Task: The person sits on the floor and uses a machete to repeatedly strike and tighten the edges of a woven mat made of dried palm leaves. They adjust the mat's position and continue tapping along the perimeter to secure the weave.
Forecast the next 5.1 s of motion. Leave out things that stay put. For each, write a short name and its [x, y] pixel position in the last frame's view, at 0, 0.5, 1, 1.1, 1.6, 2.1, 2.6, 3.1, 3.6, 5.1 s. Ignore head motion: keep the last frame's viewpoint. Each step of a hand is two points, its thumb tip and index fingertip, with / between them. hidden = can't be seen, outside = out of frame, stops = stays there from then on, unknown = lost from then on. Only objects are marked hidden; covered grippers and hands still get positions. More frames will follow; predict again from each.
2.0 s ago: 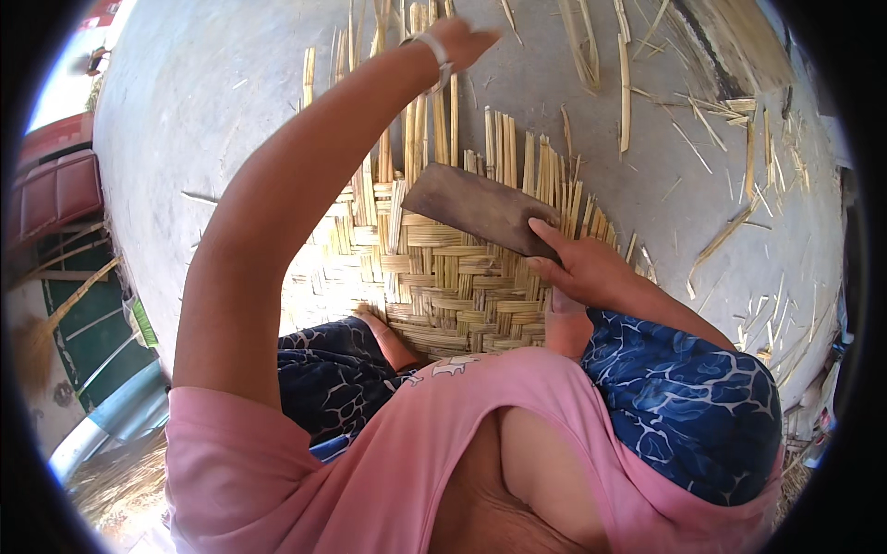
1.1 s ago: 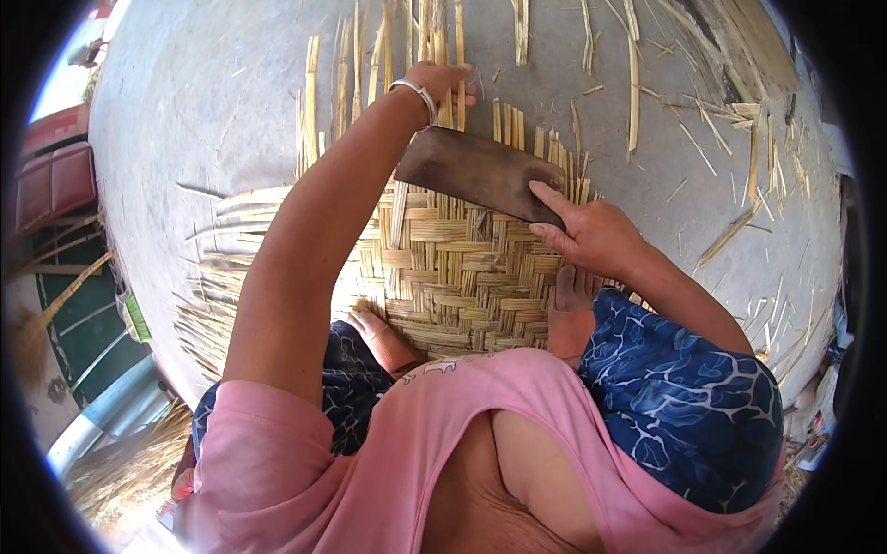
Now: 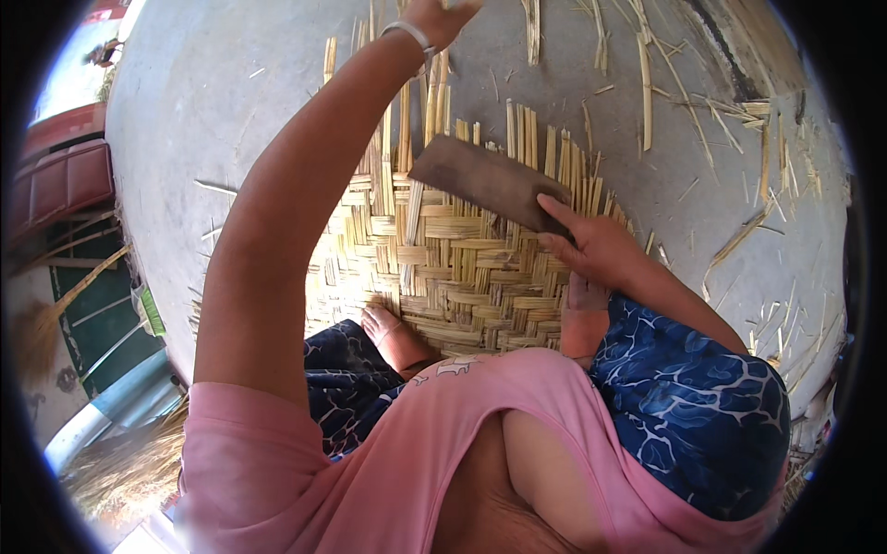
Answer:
broad-bladed machete (cleaver): [492, 183] [472, 173] [478, 155] [495, 155] [477, 203] [419, 184] [423, 165] [390, 148] [393, 200] [357, 199]
long dried palm strip offcut: hidden [436, 42] [444, 39] [509, 39] outside stops
left hand: [465, 8]/[441, 9] [442, 59]/[445, 67] [451, 64]/[459, 78] [493, 56]/[495, 70] [384, 88]/[371, 102] [415, 86]/[408, 92] [399, 66]/[414, 77] [484, 101]/[490, 102] [382, 97]/[375, 94] [345, 76]/[342, 95]
right hand: [540, 246]/[541, 201] [533, 233]/[532, 190] [513, 200]/[520, 162] [512, 198]/[520, 160] [556, 265]/[543, 209] [498, 228]/[486, 175] [468, 207]/[470, 161] [453, 207]/[461, 165] [447, 243]/[450, 196] [408, 238]/[410, 192]

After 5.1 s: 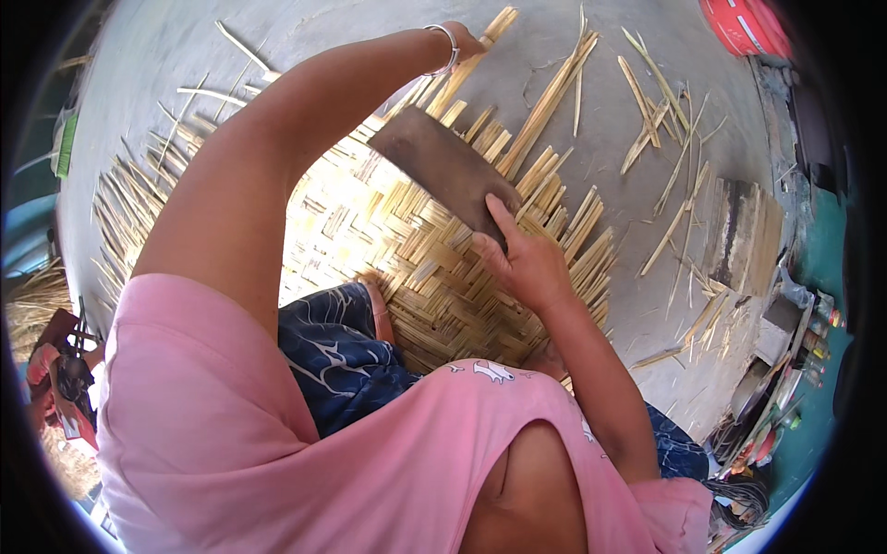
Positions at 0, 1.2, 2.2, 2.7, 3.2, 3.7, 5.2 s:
broad-bladed machete (cleaver): [446, 169] [421, 199] [347, 122] [357, 124] [352, 180] [336, 135] [318, 137]
short dried palm strip offcut: hidden hidden [334, 91] [418, 50] outside stops
left hand: [493, 52]/[468, 61] [367, 81]/[347, 83] [329, 89]/[316, 86] [385, 44]/[376, 43] [329, 93]/[312, 95] [314, 101]/[301, 103] [313, 106]/[292, 112]
right hand: [482, 241]/[498, 200] [481, 265]/[474, 209] [421, 134]/[391, 98] [427, 134]/[398, 99] [437, 182]/[395, 149] [417, 137]/[377, 106] [397, 134]/[358, 111]

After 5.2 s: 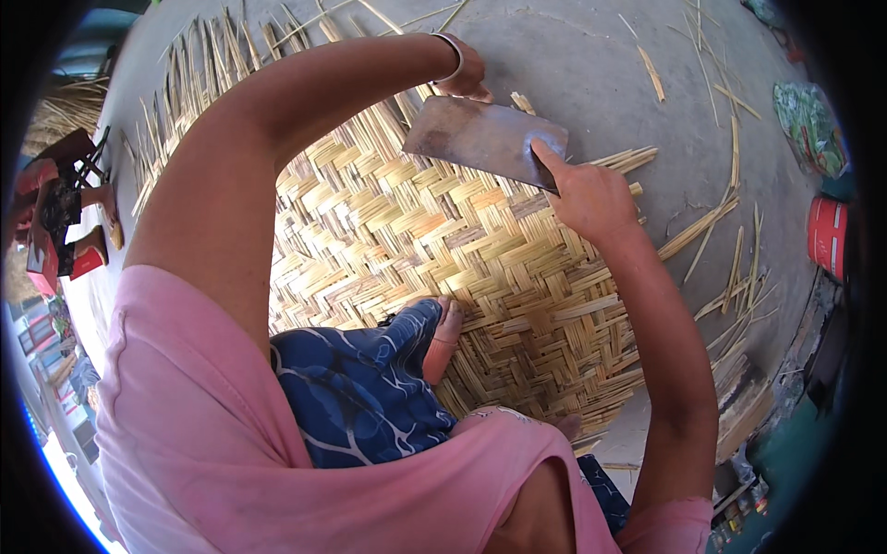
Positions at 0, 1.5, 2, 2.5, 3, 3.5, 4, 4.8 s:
broad-bladed machete (cleaver): [486, 140] [447, 169] [445, 176] [451, 142] [456, 138] [440, 139] [427, 161] [433, 125]
left hand: [488, 100]/[457, 87] [456, 88]/[441, 81] [475, 114]/[458, 103] [461, 89]/[427, 84] [411, 90]/[411, 88] [528, 36]/[513, 37] [426, 78]/[396, 75] [451, 85]/[435, 80]
right hand: [564, 192]/[541, 144] [523, 223]/[505, 171] [523, 229]/[504, 175] [536, 191]/[512, 144] [533, 185]/[509, 135] [521, 193]/[502, 148] [513, 213]/[489, 166] [495, 166]/[476, 121]

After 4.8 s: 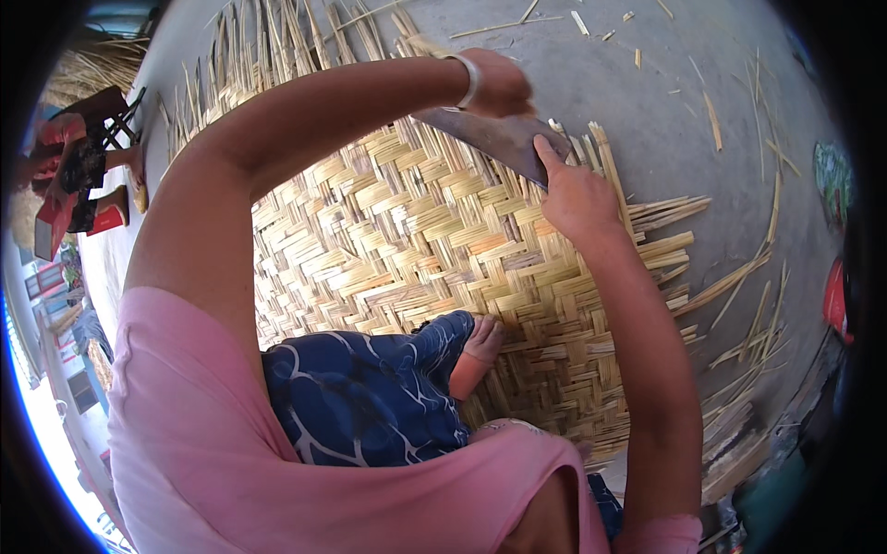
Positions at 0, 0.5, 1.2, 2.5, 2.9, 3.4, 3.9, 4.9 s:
broad-bladed machete (cleaver): [499, 138] [486, 166] [449, 120] [442, 155] [427, 157] [416, 148] [399, 101] [405, 109]
left hand: [524, 101]/[506, 91] [469, 86]/[446, 77] [450, 76]/[404, 70] [435, 71]/[401, 66] [417, 67]/[376, 69] [406, 58]/[381, 47] [416, 51]/[383, 41] [400, 69]/[377, 76]
right hand: [557, 192]/[543, 141] [558, 236]/[548, 182] [532, 164]/[508, 125] [526, 204]/[501, 164] [515, 203]/[490, 162] [510, 194]/[485, 153] [483, 143]/[457, 105] [468, 146]/[450, 104]

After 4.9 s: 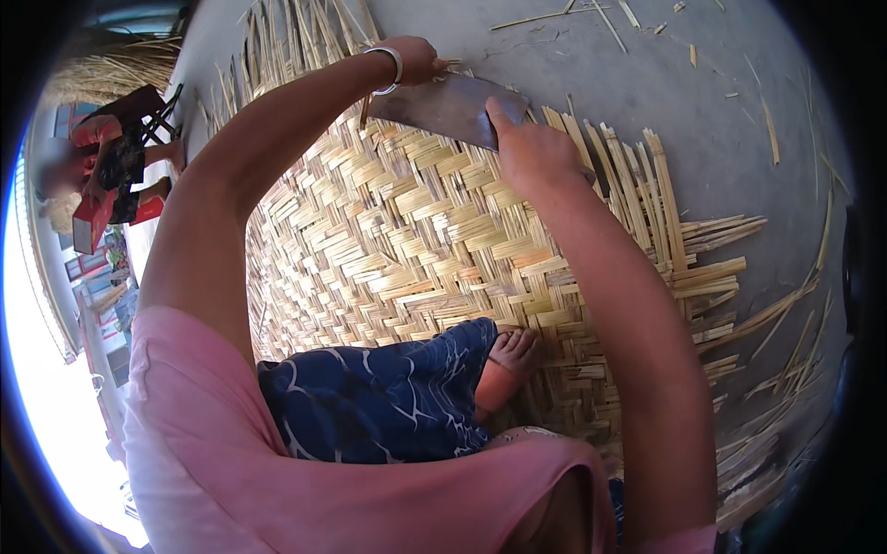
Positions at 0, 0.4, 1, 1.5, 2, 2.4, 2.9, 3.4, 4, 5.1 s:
broad-bladed machete (cleaver): [450, 108] [445, 99] [453, 146] [449, 116] [443, 152] [460, 109] [460, 110] [482, 104] [593, 230] [662, 264]
bunch of dried palm strip ends: [725, 231] [725, 231] [725, 231] [725, 231] [725, 231] [725, 231] [725, 231] [725, 231] [725, 231] [747, 228]
left hand: [445, 64]/[422, 71] [495, 34]/[472, 40] [467, 68]/[453, 62] [448, 60]/[419, 60] [444, 65]/[423, 58] [447, 41]/[437, 42] [443, 37]/[423, 38] [476, 39]/[467, 36] [680, 94]/[669, 90] [740, 240]/[715, 229]
right hand: [517, 149]/[498, 103] [509, 138]/[496, 96] [540, 201]/[515, 154] [535, 169]/[510, 131] [530, 204]/[506, 164] [537, 167]/[517, 121] [534, 157]/[520, 127] [519, 141]/[509, 104] [631, 328]/[639, 270] [663, 334]/[691, 281]

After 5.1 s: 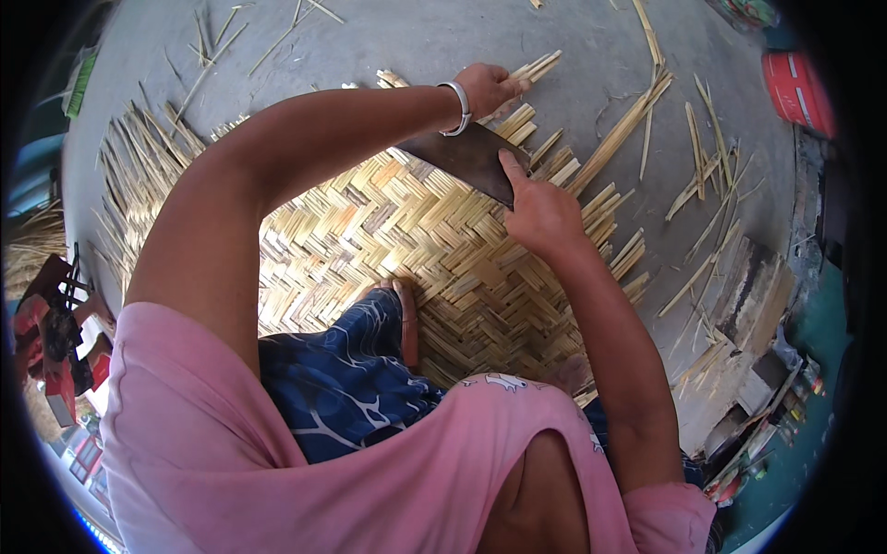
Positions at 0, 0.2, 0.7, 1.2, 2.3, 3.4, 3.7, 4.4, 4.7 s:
broad-bladed machete (cleaver): [468, 157] [473, 157] [463, 145] [472, 181] [491, 293] [178, 269] [182, 282] [159, 237] [157, 251]
bunch of dried palm strip ends: [529, 73] [525, 78] [473, 19] hidden hidden hidden hidden hidden hidden
left hand: [532, 87]/[511, 98] [524, 91]/[510, 98] [475, 4]/[475, 30] [246, 91]/[248, 108] [254, 359]/[232, 356] [256, 349]/[234, 347] [253, 368]/[236, 376] [298, 425]/[301, 441] [312, 434]/[318, 448]
right hand: [513, 213]/[510, 153] [515, 209]/[510, 155] [519, 204]/[512, 150] [557, 238]/[532, 183] [557, 396]/[536, 343] [216, 319]/[195, 272] [196, 311]/[188, 275] [160, 250]/[166, 234] [136, 236]/[143, 232]

